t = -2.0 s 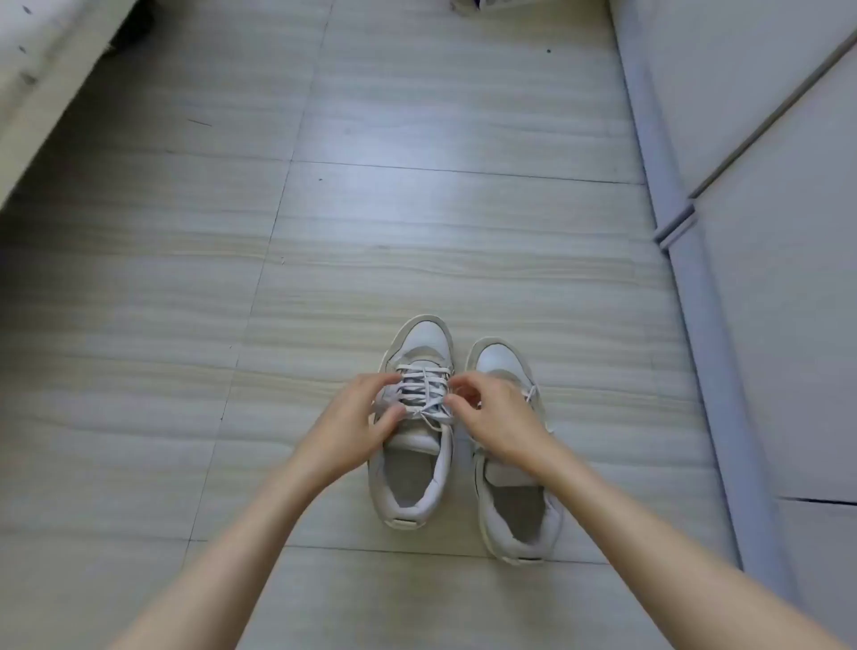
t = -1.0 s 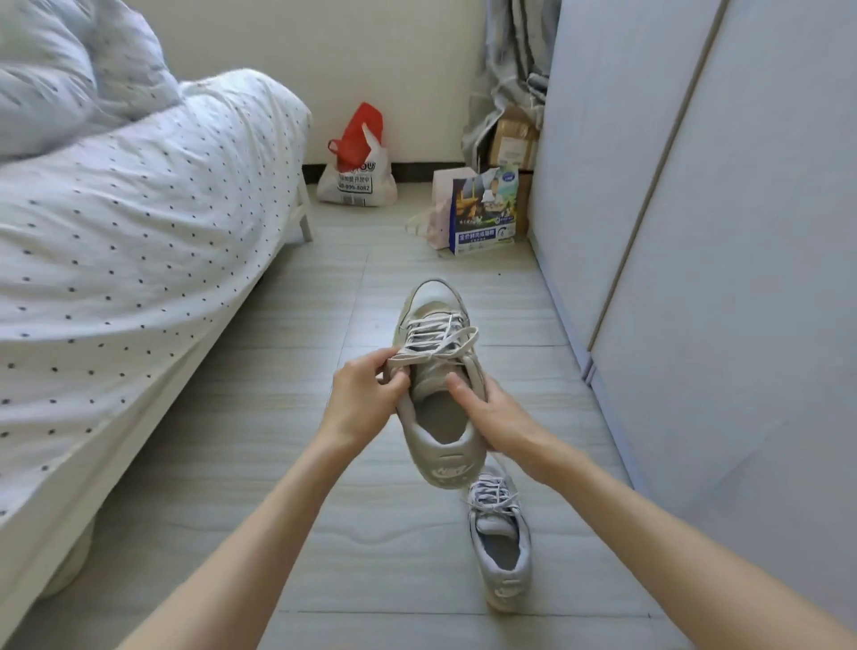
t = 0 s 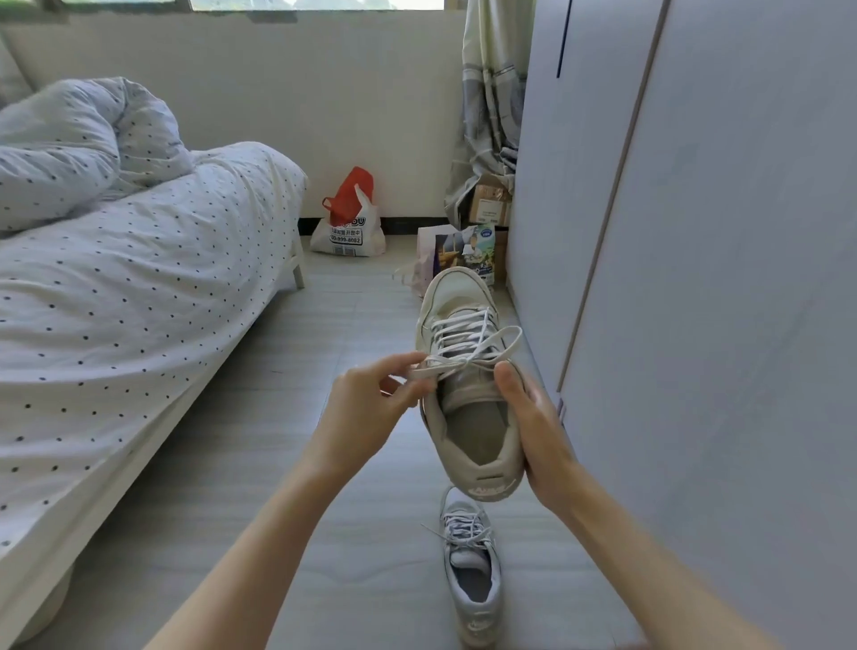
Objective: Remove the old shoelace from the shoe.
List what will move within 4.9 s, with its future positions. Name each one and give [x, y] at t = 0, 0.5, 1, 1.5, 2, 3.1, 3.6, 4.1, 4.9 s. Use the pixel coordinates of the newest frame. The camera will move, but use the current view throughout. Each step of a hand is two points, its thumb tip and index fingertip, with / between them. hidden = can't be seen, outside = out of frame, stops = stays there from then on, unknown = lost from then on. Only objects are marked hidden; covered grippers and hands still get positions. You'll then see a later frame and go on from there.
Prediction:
light gray sneaker: [469, 382] [479, 403] [510, 410] [472, 408] [511, 416] [505, 401] [532, 401] [464, 396] [474, 398]
white flat shoelace: [463, 343] [460, 372] [483, 387] [462, 382] [471, 389] [480, 388] [509, 383] [444, 381] [459, 380]
left hand: [430, 382]/[434, 354] [403, 363]/[415, 371] [368, 380]/[372, 411] [474, 425]/[465, 401] [376, 350]/[390, 369] [452, 450]/[438, 495] [428, 432]/[432, 443] [423, 382]/[421, 393] [435, 387]/[442, 390]
right hand: [493, 365]/[475, 359] [499, 383]/[484, 382] [527, 378]/[517, 379] [492, 386]/[474, 388] [519, 382]/[516, 382] [508, 386]/[523, 368] [538, 386]/[552, 368] [475, 401]/[485, 358] [511, 378]/[487, 387]

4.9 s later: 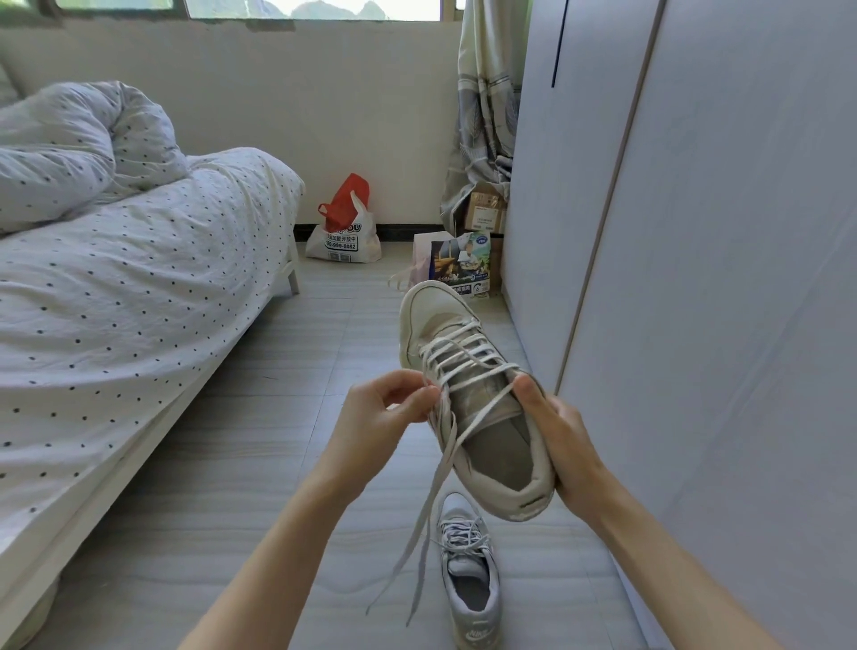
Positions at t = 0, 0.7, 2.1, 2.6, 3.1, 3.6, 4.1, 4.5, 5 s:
light gray sneaker: [474, 399] [502, 400] [465, 431] [470, 438] [456, 455] [465, 451] [466, 454] [484, 435] [471, 399]
white flat shoelace: [459, 382] [482, 379] [439, 400] [436, 407] [442, 423] [427, 411] [444, 436] [440, 421] [451, 368]
left hand: [435, 389]/[442, 391] [414, 400]/[414, 410] [402, 397]/[427, 371] [404, 360]/[412, 352] [468, 403]/[452, 344] [338, 337]/[366, 352] [459, 423]/[459, 423] [369, 348]/[381, 352] [448, 402]/[437, 395]
right hand: [511, 379]/[486, 389] [532, 378]/[514, 378] [480, 419]/[477, 385] [476, 427]/[476, 390] [460, 452]/[456, 404] [472, 446]/[472, 401] [468, 451]/[468, 400] [494, 424]/[493, 391] [492, 402]/[502, 358]

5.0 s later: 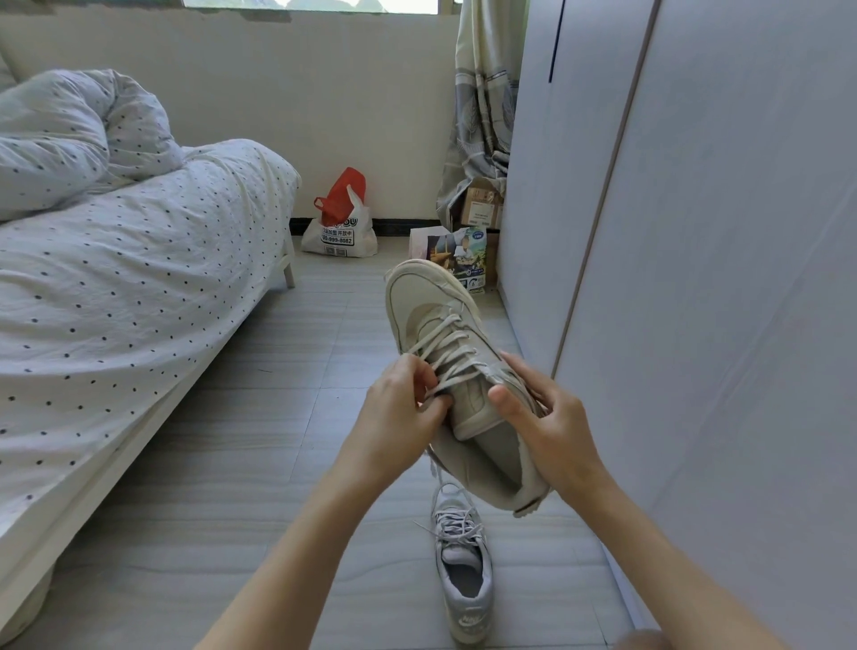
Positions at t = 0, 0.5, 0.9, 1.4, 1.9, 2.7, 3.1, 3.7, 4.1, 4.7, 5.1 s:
light gray sneaker: [466, 386] [480, 378] [513, 374] [514, 386] [459, 407] [484, 397] [504, 404] [523, 414] [517, 408] [455, 432] [467, 425]
white flat shoelace: [447, 357] [458, 351] [500, 347] [498, 361] [435, 397] [460, 374] [478, 377] [491, 384] [493, 380] [436, 393] [433, 385]
left hand: [443, 390]/[433, 383] [443, 381]/[441, 387] [502, 436]/[502, 441] [463, 399]/[461, 396] [400, 362]/[394, 371] [395, 361]/[409, 370] [420, 435]/[407, 436] [370, 357]/[375, 374] [405, 424]/[384, 436] [442, 396]/[429, 389] [389, 394]/[391, 359]
right hand: [487, 388]/[497, 347] [506, 379]/[509, 344] [537, 358]/[535, 353] [539, 366]/[528, 367] [469, 427]/[476, 364] [526, 379]/[499, 373] [534, 382]/[515, 381] [542, 377]/[527, 386] [541, 380]/[525, 379] [466, 424]/[465, 390] [491, 404]/[472, 387]

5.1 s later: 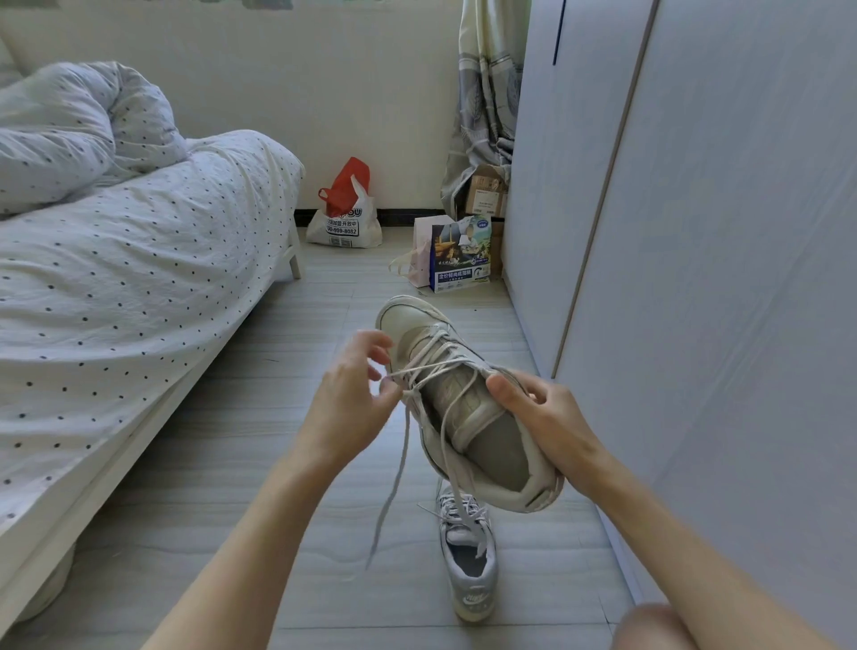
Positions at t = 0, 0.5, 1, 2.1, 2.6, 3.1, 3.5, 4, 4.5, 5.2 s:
light gray sneaker: [466, 405] [467, 426] [462, 433] [472, 423] [475, 401] [469, 379] [465, 407] [476, 383] [492, 387] [462, 407]
white flat shoelace: [434, 367] [423, 390] [444, 403] [426, 397] [432, 374] [444, 338] [443, 363] [459, 349] [479, 360] [441, 377]
left hand: [391, 376]/[393, 342] [369, 337]/[375, 338] [447, 396]/[458, 382] [420, 351]/[428, 367] [406, 361]/[418, 390] [428, 378]/[422, 351] [424, 392]/[428, 372] [452, 374]/[454, 378] [469, 395]/[459, 407] [417, 358]/[406, 362]
right hand: [489, 384]/[472, 368] [482, 401]/[469, 386] [469, 415]/[464, 393] [483, 405]/[475, 375] [499, 378]/[483, 364] [507, 370]/[488, 354] [506, 366]/[498, 388] [521, 354]/[512, 371] [536, 356]/[526, 377] [502, 369]/[499, 382]

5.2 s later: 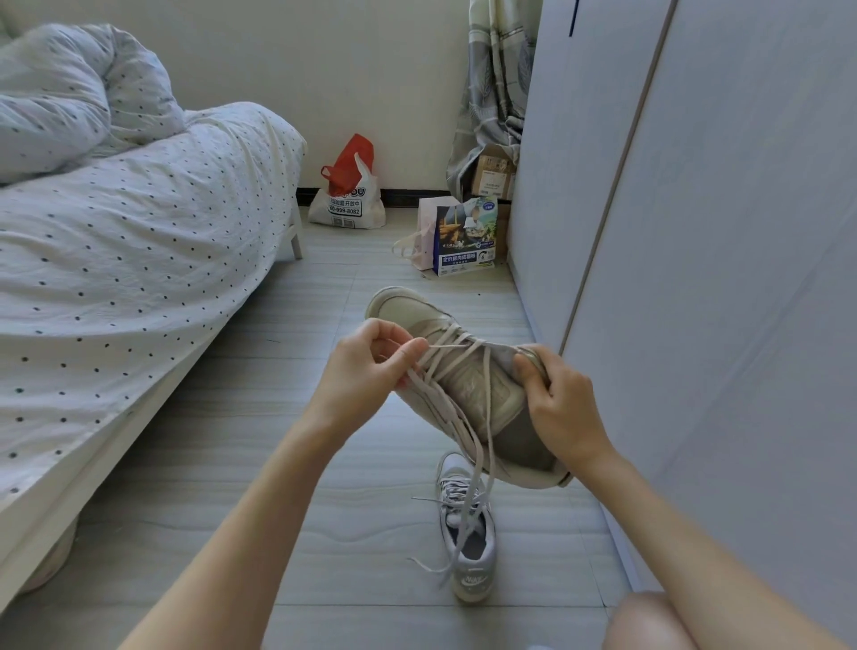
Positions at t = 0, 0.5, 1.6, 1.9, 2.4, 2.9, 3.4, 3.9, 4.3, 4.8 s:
light gray sneaker: [469, 391] [475, 374] [521, 405] [528, 414] [464, 399] [443, 403] [447, 431] [460, 420] [454, 443] [454, 441]
white flat shoelace: [449, 360] [460, 336] [494, 365] [499, 371] [449, 357] [420, 360] [420, 395] [422, 393] [410, 422] [413, 428]
left hand: [424, 340]/[412, 345] [427, 345]/[430, 352] [401, 332]/[397, 343] [404, 354]/[396, 368] [441, 366]/[441, 370] [395, 338]/[406, 333] [430, 368]/[435, 366] [411, 361]/[396, 318] [412, 345]/[417, 352] [433, 393]/[433, 383]
right hand: [511, 354]/[508, 367] [533, 340]/[522, 362] [557, 364]/[560, 393] [563, 370]/[563, 397] [499, 358]/[497, 373] [485, 358]/[478, 369] [479, 382]/[477, 389] [490, 372]/[488, 376] [471, 387]/[474, 388] [474, 383]/[476, 387]

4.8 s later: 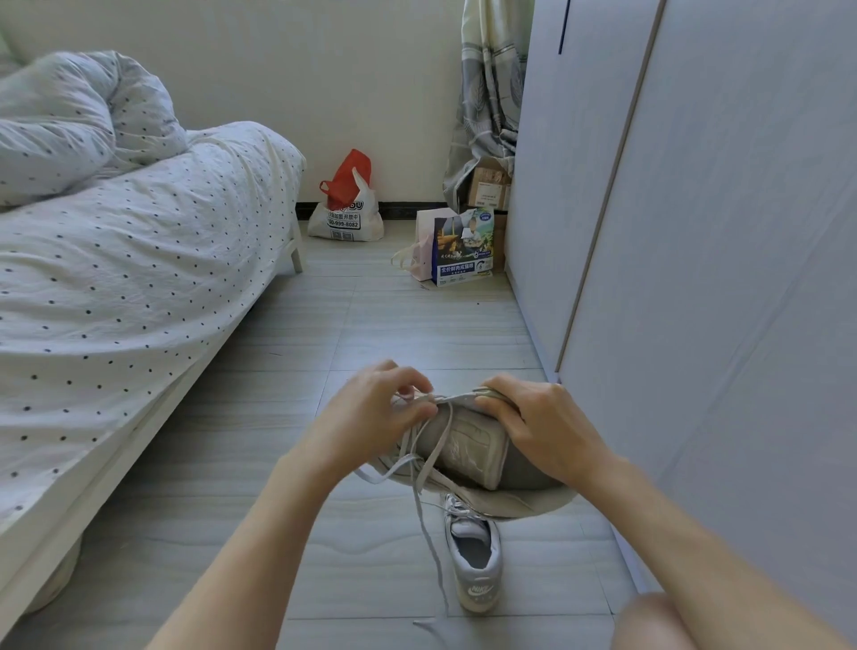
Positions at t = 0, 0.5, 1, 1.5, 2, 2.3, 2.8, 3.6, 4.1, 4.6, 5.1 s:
light gray sneaker: [457, 449] [458, 440] [455, 466] [471, 429] [458, 380] [477, 373] [500, 370] [449, 404] [471, 390] [491, 403] [496, 407]
white flat shoelace: [416, 437] [409, 418] [404, 450] [429, 385] [433, 335] [463, 332] [488, 338] [416, 371] [438, 353] [460, 362] [464, 366]
left hand: [435, 402]/[435, 392] [367, 320]/[381, 332] [396, 323]/[410, 334] [439, 391]/[424, 387] [418, 347]/[415, 354] [466, 370]/[465, 373] [497, 412]/[497, 433] [375, 341]/[362, 367] [411, 357]/[409, 382] [415, 346]/[427, 358] [420, 376]/[419, 386]
right hand: [475, 392]/[478, 395] [480, 386]/[483, 394] [465, 408]/[481, 423] [498, 379]/[510, 403] [507, 347]/[501, 358] [527, 340]/[519, 359] [553, 340]/[545, 364] [486, 366]/[484, 366] [517, 351]/[509, 364] [532, 359]/[527, 380] [537, 360]/[537, 385]

